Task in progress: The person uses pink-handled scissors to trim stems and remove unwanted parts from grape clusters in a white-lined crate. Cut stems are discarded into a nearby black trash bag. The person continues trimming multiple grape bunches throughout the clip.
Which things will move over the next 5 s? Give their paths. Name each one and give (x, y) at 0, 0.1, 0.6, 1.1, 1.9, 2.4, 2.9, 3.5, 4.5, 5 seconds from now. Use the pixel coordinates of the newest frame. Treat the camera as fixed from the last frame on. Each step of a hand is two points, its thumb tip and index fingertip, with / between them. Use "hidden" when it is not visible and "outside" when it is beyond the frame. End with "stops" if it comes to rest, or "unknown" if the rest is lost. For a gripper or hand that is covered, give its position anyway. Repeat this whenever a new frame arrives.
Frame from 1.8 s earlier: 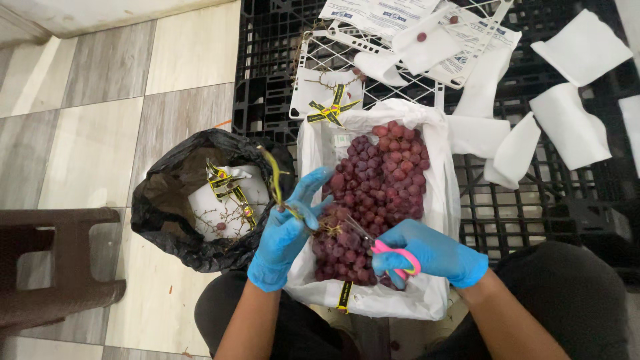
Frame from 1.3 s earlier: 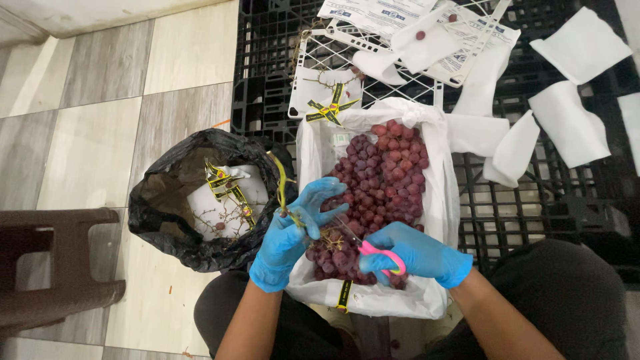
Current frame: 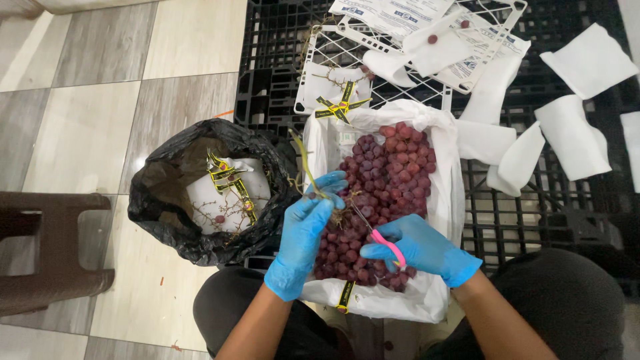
pink-handled scissors: (378, 237) (377, 238) (377, 242) (373, 249) (370, 236) (377, 235) (369, 243) (365, 242) (373, 235) (358, 239)
red grape bunch with long green stem: (326, 200) (330, 205) (347, 215) (318, 200) (318, 201) (315, 204) (315, 215) (320, 225) (295, 206) (303, 194)
left hand: (331, 205)/(341, 207) (336, 211)/(346, 209) (351, 232)/(359, 225) (310, 198)/(325, 199) (309, 200)/(324, 202) (301, 202)/(319, 204) (305, 221)/(320, 221) (325, 242)/(334, 238) (287, 206)/(303, 208) (286, 189)/(304, 185)
right hand: (364, 253)/(375, 259) (364, 258)/(384, 265) (363, 260)/(395, 258) (367, 266)/(375, 275) (358, 257)/(374, 260) (370, 253)/(377, 259) (363, 249)/(367, 270) (369, 227)/(362, 267) (373, 245)/(368, 261) (350, 248)/(352, 265)

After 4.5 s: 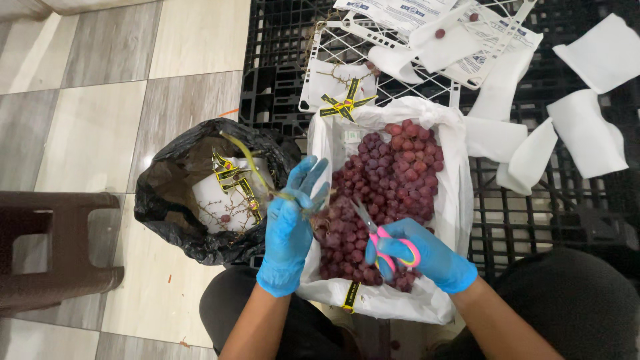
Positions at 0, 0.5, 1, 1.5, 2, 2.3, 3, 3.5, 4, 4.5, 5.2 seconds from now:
pink-handled scissors: (379, 235) (364, 240) (367, 235) (373, 232) (367, 247) (363, 244) (362, 238) (353, 246) (359, 245) (355, 254) (357, 235)
red grape bunch with long green stem: (300, 207) (308, 194) (310, 196) (303, 198) (292, 205) (296, 212) (294, 196) (308, 198) (318, 197) (309, 199) (311, 199)
left hand: (291, 207)/(308, 209) (291, 189)/(308, 185) (306, 199)/(321, 198) (278, 193)/(296, 197) (268, 200)/(292, 187) (279, 221)/(300, 221) (268, 191)/(287, 191) (285, 189)/(304, 190) (315, 193)/(328, 192) (289, 189)/(309, 189) (298, 196)/(316, 199)
right hand: (379, 246)/(375, 261) (356, 248)/(358, 265) (353, 254)/(377, 257) (365, 248)/(373, 256) (360, 262)/(371, 274) (351, 257)/(362, 271) (349, 262)/(364, 257) (344, 273)/(370, 252) (353, 266)/(374, 246) (345, 275)/(360, 277) (344, 252)/(360, 250)

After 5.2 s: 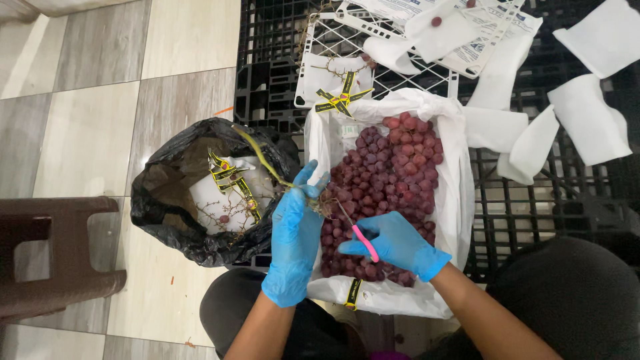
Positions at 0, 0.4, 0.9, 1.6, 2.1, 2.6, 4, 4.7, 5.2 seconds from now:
pink-handled scissors: (357, 232) (358, 226) (359, 247) (355, 249) (353, 247) (353, 240) (351, 251) (382, 205) (387, 202)
red grape bunch with long green stem: (308, 197) (306, 195) (282, 201) (284, 204) (283, 207) (285, 211) (288, 187) (310, 184) (315, 149)
left hand: (294, 195)/(314, 197) (288, 192)/(307, 193) (255, 198)/(285, 188) (246, 200)/(273, 198) (247, 204)/(273, 202) (245, 202)/(271, 201) (284, 187)/(294, 185) (326, 200)/(322, 173) (310, 157)/(302, 137)
right hand: (344, 249)/(361, 246) (342, 241)/(367, 236) (350, 267)/(360, 268) (346, 263)/(354, 276) (346, 246)/(348, 276) (337, 260)/(364, 255) (339, 276)/(366, 259) (361, 226)/(375, 206) (366, 223)/(372, 204)

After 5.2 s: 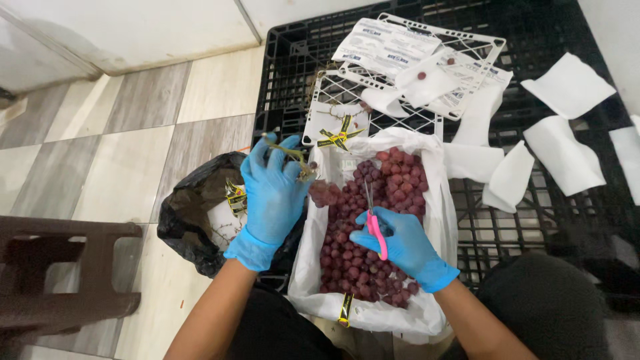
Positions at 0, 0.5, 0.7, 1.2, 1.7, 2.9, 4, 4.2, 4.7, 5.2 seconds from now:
pink-handled scissors: (373, 221) (352, 249) (347, 253) (353, 244) (348, 247) (344, 254) (348, 245) (352, 249) (341, 267) (337, 267)
red grape bunch with long green stem: (308, 172) (294, 189) (290, 186) (294, 190) (292, 194) (298, 207) (302, 214) (292, 210) (291, 215) (299, 214)
left hand: (305, 179)/(297, 162) (291, 180)/(286, 187) (297, 188)/(295, 193) (301, 193)/(294, 200) (293, 198)/(296, 197) (288, 200)/(297, 200) (289, 198)/(300, 201) (273, 194)/(287, 199) (277, 198)/(292, 195) (292, 203)/(306, 203)
right hand: (354, 239)/(361, 223) (344, 265)/(344, 266) (342, 265)/(337, 275) (346, 256)/(343, 261) (337, 265)/(342, 265) (334, 271)/(341, 277) (339, 253)/(343, 270) (344, 259)/(347, 277) (334, 284)/(346, 292) (326, 290)/(351, 280)

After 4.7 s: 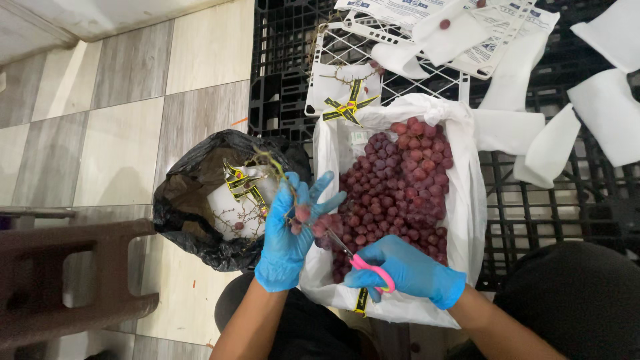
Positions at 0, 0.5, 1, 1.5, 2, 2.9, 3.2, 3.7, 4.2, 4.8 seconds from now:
pink-handled scissors: (357, 262) (353, 260) (352, 257) (376, 218) (390, 188) (413, 174) (402, 176) (391, 216) (392, 211) (385, 216)
red grape bunch with long green stem: (298, 205) (307, 205) (303, 200) (296, 198) (331, 179) (341, 185) (339, 175) (319, 170) (323, 166) (322, 162)
left hand: (281, 186)/(297, 182) (298, 193)/(314, 192) (290, 188)/(309, 183) (282, 182)/(298, 178) (321, 181)/(331, 167) (372, 193)/(374, 181) (379, 198)/(379, 191) (350, 182)/(354, 172) (349, 186)/(351, 172) (349, 187)/(351, 167)
right hand: (350, 282)/(363, 288) (342, 288)/(369, 273) (339, 282)/(367, 272) (353, 237)/(358, 215) (378, 194)/(367, 194) (417, 166)/(395, 175) (388, 199)/(393, 164) (385, 230)/(389, 237) (385, 226)/(388, 232) (370, 241)/(384, 234)

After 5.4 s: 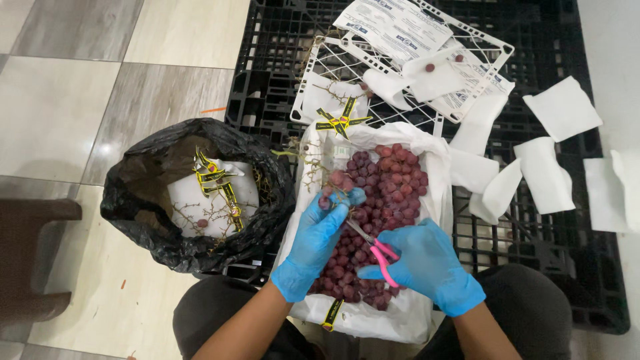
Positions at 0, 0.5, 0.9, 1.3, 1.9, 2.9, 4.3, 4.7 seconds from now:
pink-handled scissors: (375, 247) (371, 246) (366, 244) (356, 250) (356, 238) (423, 206) (500, 201) (490, 195)
red grape bunch with long green stem: (322, 174) (327, 175) (316, 174) (318, 173) (308, 173) (338, 172) (457, 96) (457, 96)
left hand: (343, 209)/(348, 193) (339, 212)/(344, 195) (326, 203)/(326, 176) (325, 201)/(327, 177) (317, 198)/(320, 174) (343, 210)/(338, 206) (385, 163)/(377, 164) (365, 209)/(370, 197)
right hand: (364, 278)/(381, 243) (356, 270)/(381, 253) (352, 269)/(379, 250) (346, 271)/(363, 260) (355, 248)/(350, 262) (416, 216)/(404, 223) (492, 206)/(471, 206) (478, 196)/(460, 198)

